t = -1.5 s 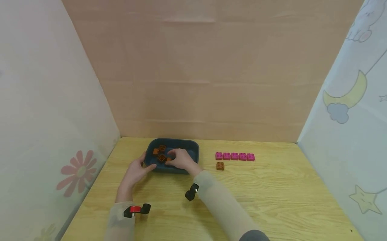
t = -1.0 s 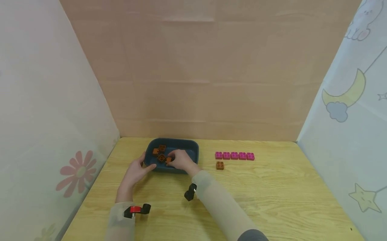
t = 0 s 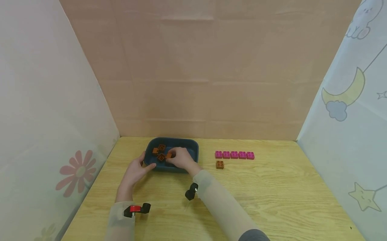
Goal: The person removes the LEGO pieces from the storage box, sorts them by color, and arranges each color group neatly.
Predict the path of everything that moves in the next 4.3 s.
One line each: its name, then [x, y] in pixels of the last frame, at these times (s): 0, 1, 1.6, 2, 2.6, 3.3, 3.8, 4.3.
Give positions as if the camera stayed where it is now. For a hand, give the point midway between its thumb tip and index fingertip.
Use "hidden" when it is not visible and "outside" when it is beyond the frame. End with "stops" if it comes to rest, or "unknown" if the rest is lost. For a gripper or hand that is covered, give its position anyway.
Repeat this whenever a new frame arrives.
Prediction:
orange LEGO brick: [169, 155] [190, 150] [218, 156] [230, 160] [229, 165] stops
right hand: [168, 158] [191, 150] [220, 158] [234, 162] [233, 165] [233, 165] [233, 165] [231, 158]

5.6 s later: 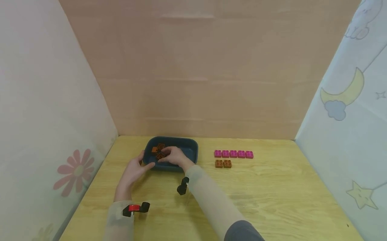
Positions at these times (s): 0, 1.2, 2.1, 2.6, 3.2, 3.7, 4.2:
orange LEGO brick: [160, 156] [161, 154] [198, 146] [219, 151] [236, 157] [237, 163] [237, 164]
right hand: [160, 158] [164, 154] [198, 148] [221, 152] [239, 159] [239, 165] [239, 165]

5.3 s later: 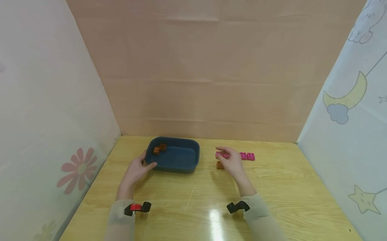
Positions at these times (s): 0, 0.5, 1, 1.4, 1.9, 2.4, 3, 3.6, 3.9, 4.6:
orange LEGO brick: [163, 147] [163, 147] [163, 148] [163, 147] [163, 148] [164, 149] [170, 150] [206, 148] [232, 153] [249, 165]
right hand: [219, 152] [166, 152] [164, 150] [164, 150] [164, 150] [164, 151] [170, 150] [208, 149] [236, 154] [254, 166]

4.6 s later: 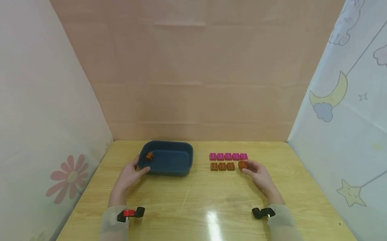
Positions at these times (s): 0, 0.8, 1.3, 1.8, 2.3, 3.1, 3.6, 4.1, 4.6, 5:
right hand: [247, 166] [244, 167] [244, 166] [244, 165] [226, 152] [158, 155] [153, 158] [152, 158] [152, 157] [155, 153]

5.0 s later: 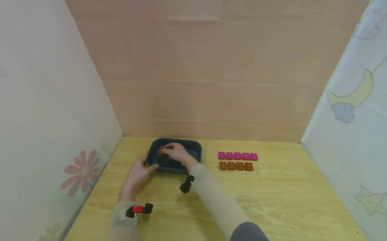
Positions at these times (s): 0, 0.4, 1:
orange LEGO brick: [161, 151] [182, 144] [228, 156]
right hand: [163, 150] [184, 144] [231, 158]

